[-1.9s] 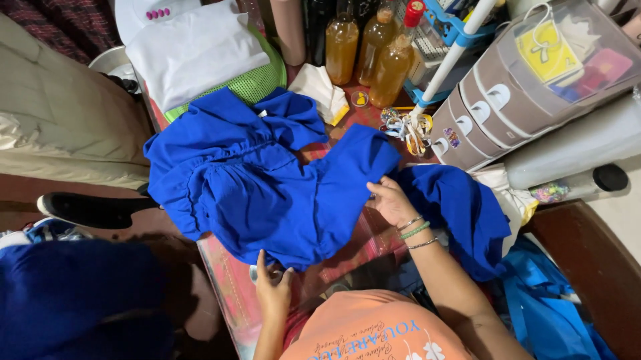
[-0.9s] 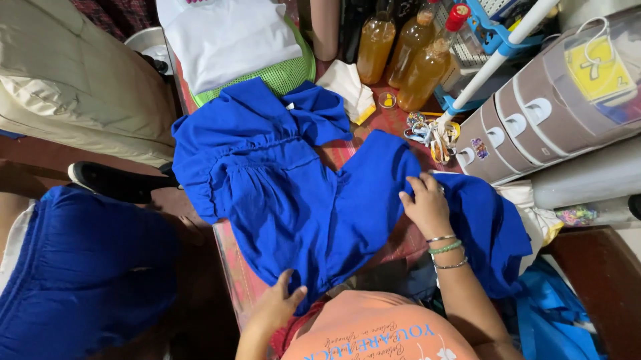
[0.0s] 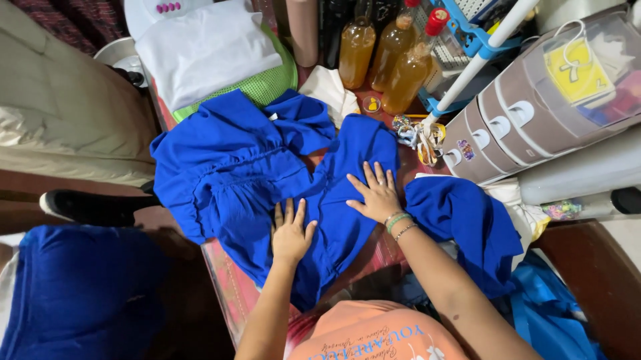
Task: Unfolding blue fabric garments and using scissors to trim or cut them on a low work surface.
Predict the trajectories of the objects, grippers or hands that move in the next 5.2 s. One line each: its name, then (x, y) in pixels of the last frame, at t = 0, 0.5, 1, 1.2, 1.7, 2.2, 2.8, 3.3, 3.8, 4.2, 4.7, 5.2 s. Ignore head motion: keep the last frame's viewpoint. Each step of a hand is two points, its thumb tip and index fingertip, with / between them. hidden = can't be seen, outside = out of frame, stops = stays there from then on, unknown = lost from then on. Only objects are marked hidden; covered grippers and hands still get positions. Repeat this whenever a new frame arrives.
small blue fabric piece: (471, 222) (471, 222) (471, 222) (460, 215) outside (626, 223) (499, 231) stops
scissors with red and black handles: hidden hidden hidden (522, 272) (522, 272) (522, 272) (522, 272) (462, 261) (453, 270) (429, 263) (410, 250) (416, 253)
left hand: (315, 222)/(303, 201) (315, 216)/(301, 195) (315, 217)/(304, 198) (338, 239)/(331, 221) (342, 261)/(331, 231) (342, 261)/(330, 231) (339, 259)/(329, 232) (336, 285)/(330, 272) (332, 277)/(331, 271) (306, 281)/(299, 273) (296, 288)/(288, 291) (305, 264)/(304, 265)
right hand: (346, 202)/(347, 175) (340, 201)/(342, 176) (420, 234)/(431, 210) (481, 233)/(505, 218) outside (579, 265)/(586, 253) (484, 262)/(483, 262) (462, 281)/(471, 266) (455, 286)/(466, 291) (442, 278)/(448, 278) (413, 257)/(424, 255) (337, 243)/(350, 248)

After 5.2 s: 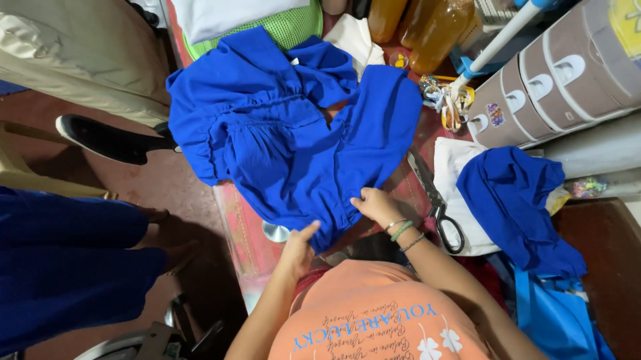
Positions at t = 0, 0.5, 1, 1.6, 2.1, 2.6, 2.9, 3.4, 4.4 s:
scissors with red and black handles: (437, 205) (437, 205) (437, 205) (437, 205) (437, 205) (437, 205) (437, 205) (437, 205) (449, 199)
left hand: (321, 212)/(318, 214) (353, 210)/(339, 203) (360, 211)/(344, 199) (345, 215)/(331, 213) (369, 233)/(374, 236) (366, 211)/(355, 218) (358, 228)/(358, 233) (368, 229)/(358, 231) (367, 221)/(364, 224)
right hand: (352, 198)/(364, 205) (364, 190)/(369, 199) (361, 201)/(367, 213) (363, 206)/(367, 202) (363, 204)/(369, 196) (358, 210)/(366, 204) (410, 151)/(419, 143) (418, 78)/(424, 58) (435, 231)/(446, 224)

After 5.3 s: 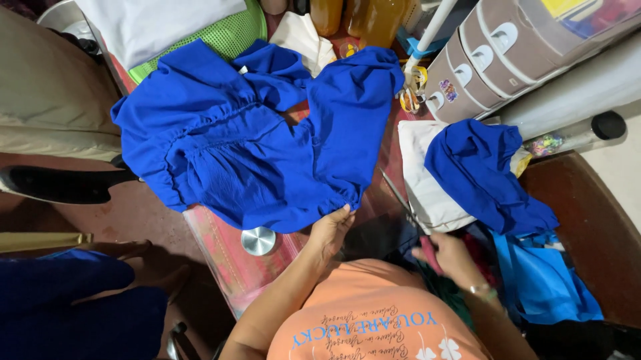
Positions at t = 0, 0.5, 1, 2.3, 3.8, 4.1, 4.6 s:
scissors with red and black handles: (413, 220) (399, 247) (395, 249) (403, 254) (401, 207) (389, 190) (380, 182)
left hand: (350, 203)/(349, 206) (353, 201)/(349, 199) (353, 202)/(344, 196) (348, 204)/(344, 206) (329, 203)/(324, 204) (332, 209)/(322, 207) (331, 205)/(319, 197)
right hand: (411, 250)/(429, 252) (406, 282)/(423, 282) (405, 282)/(412, 280) (414, 274)/(430, 286) (394, 231)/(412, 234) (383, 216)/(394, 204) (344, 205)/(346, 203)

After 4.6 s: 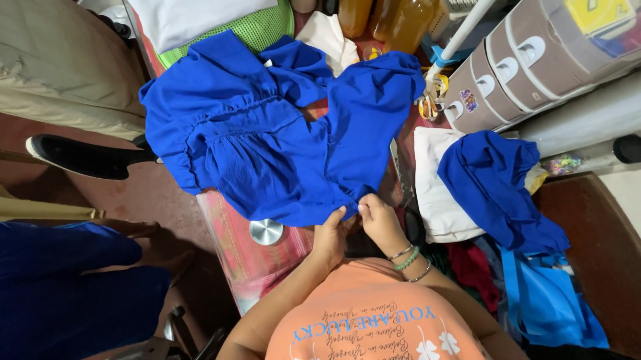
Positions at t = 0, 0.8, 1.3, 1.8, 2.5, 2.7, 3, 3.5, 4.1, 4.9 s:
left hand: (347, 204)/(334, 195) (332, 214)/(314, 200) (332, 209)/(325, 204) (323, 210)/(315, 204) (328, 224)/(323, 224) (324, 226)/(317, 226) (344, 241)/(340, 242) (357, 201)/(348, 205) (361, 206)/(355, 205) (364, 203)/(356, 201)
right hand: (359, 206)/(361, 203) (369, 198)/(372, 197) (357, 205)/(345, 200) (366, 194)/(355, 190) (353, 210)/(362, 188) (352, 208)/(359, 180) (358, 196)/(359, 180) (358, 208)/(360, 191) (362, 207)/(364, 186) (364, 205)/(369, 182)

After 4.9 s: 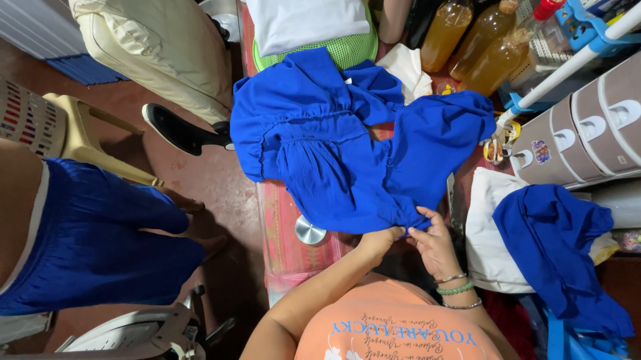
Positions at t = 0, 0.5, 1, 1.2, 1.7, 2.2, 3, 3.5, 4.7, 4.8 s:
scissors with red and black handles: (454, 210) (454, 210) (454, 210) (454, 210) (454, 210) (454, 210) (454, 210) (453, 230) (449, 267) (439, 268)
left hand: (410, 226)/(401, 223) (415, 230)/(404, 225) (413, 225)/(402, 223) (415, 225)/(399, 220) (412, 223)/(401, 221) (402, 228)/(398, 224) (407, 220)/(402, 215) (399, 203)/(394, 195) stops
right hand: (410, 228)/(419, 207) (411, 228)/(417, 210) (415, 226)/(411, 217) (414, 227)/(411, 219) (403, 225)/(410, 214) (412, 223)/(412, 223) (422, 224)/(426, 212) (446, 269)/(453, 259) (442, 300)/(451, 303) (438, 306)/(449, 308)

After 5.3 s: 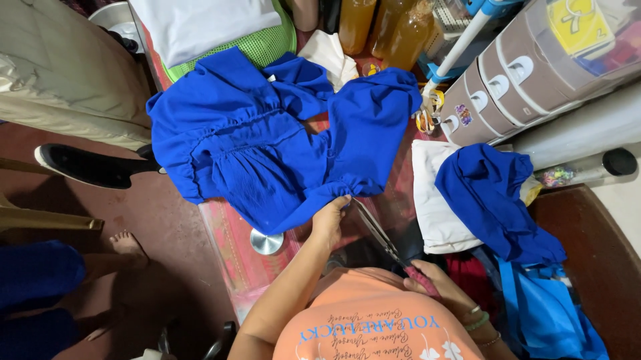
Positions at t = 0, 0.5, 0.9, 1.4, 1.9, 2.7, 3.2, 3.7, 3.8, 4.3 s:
scissors with red and black handles: (390, 247) (390, 244) (387, 243) (383, 238) (382, 241) (391, 248) (398, 257) (400, 260) stops
left hand: (350, 196)/(341, 193) (352, 202)/(347, 198) (355, 204)/(347, 203) (357, 207)/(353, 204) (355, 198)/(345, 203) (328, 219)/(333, 228) (283, 229)/(273, 232) (309, 222)/(307, 213) (316, 222)/(318, 217) (314, 218)/(329, 221)
right hand: (400, 278)/(409, 279) (398, 273)/(415, 277) (393, 271)/(411, 274) (388, 267)/(404, 268) (384, 274)/(401, 274) (397, 281)/(415, 285) (409, 293)/(417, 296) (407, 291)/(424, 295) (407, 291)/(422, 294) (411, 295)/(427, 297)

